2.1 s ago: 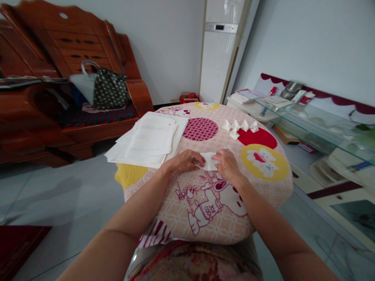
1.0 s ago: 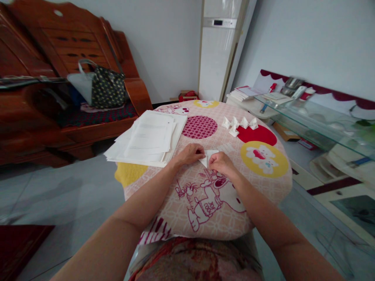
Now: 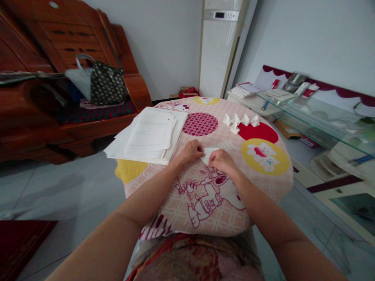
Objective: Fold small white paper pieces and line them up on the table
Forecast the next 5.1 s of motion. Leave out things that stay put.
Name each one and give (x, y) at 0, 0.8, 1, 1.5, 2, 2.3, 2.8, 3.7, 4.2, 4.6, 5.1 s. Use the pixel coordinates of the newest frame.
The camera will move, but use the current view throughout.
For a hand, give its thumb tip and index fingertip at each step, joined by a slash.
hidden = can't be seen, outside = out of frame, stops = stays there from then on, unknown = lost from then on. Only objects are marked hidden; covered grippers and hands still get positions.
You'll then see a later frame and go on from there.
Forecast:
left hand: (202, 154)/(202, 155) (203, 154)/(202, 155) (202, 155)/(204, 152) (192, 154)/(203, 150) (201, 157)/(206, 157) (200, 157)/(206, 158) (200, 156)/(206, 157) (203, 158)/(206, 158) (201, 163)/(208, 165) stops
right hand: (211, 166)/(209, 166) (211, 165)/(205, 158) (211, 165)/(205, 159) (211, 165)/(205, 158) (211, 164)/(204, 159) (210, 165)/(200, 160) (216, 164)/(209, 166) (211, 165)/(210, 166) (220, 160)/(216, 162) unknown

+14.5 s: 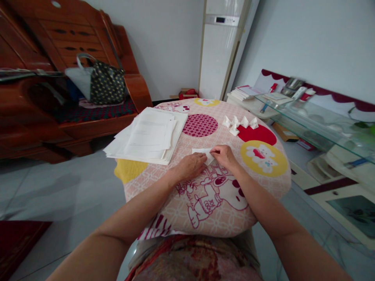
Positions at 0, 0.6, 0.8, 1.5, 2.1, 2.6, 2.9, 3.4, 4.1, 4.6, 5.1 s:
left hand: (205, 167)/(205, 165) (203, 166)/(209, 158) (204, 166)/(209, 161) (204, 166)/(207, 163) (192, 149)/(193, 149) (199, 154)/(194, 155) (201, 153)/(196, 154) (196, 151)/(199, 152) (198, 163)/(201, 165) (198, 157)/(196, 161) (197, 158)/(194, 159)
right hand: (213, 153)/(209, 155) (210, 153)/(211, 154) (210, 153)/(211, 154) (216, 150)/(215, 152) (214, 155)/(212, 155) (218, 151)/(217, 148) (217, 149)/(219, 151) (219, 150)/(217, 149) (219, 163)/(214, 167) (216, 160)/(221, 164) (216, 160)/(219, 163)

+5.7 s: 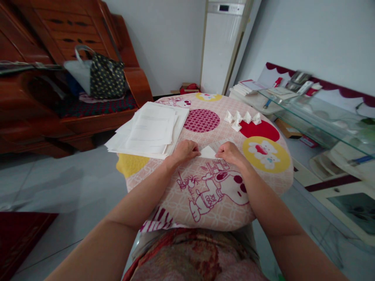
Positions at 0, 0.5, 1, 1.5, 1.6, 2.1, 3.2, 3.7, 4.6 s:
small folded white paper: (208, 153) (210, 153) (208, 150) (213, 153) (213, 154) (210, 151) (211, 143) (207, 127) (203, 128)
left hand: (198, 153)/(196, 154) (198, 154)/(204, 154) (198, 157)/(210, 160) (198, 156)/(209, 159) (197, 156)/(209, 159) (204, 155)/(207, 154) (204, 143)/(202, 141) (204, 124)/(199, 115) (204, 130)/(205, 129)
right hand: (218, 156)/(220, 159) (218, 155)/(220, 155) (212, 157)/(210, 158) (224, 159)/(224, 159) (224, 157)/(224, 157) (213, 156)/(211, 157) (214, 145)/(219, 145) (208, 133)/(213, 136) (202, 131)/(206, 137)

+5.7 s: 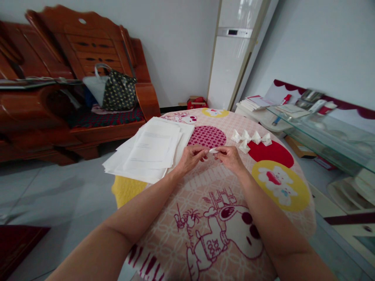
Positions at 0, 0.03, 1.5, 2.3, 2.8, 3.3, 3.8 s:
small folded white paper: (213, 151) (213, 151) (204, 147) (209, 163) stops
left hand: (210, 151)/(209, 157) (210, 151)/(209, 157) (207, 152)/(205, 151) (209, 164)/(210, 164) (212, 159)/(209, 155) (212, 155)/(206, 156) (212, 156)/(206, 159)
right hand: (214, 155)/(210, 154) (214, 155)/(210, 154) (212, 152)/(211, 156) (213, 161)/(213, 159) (214, 156)/(214, 160) stops

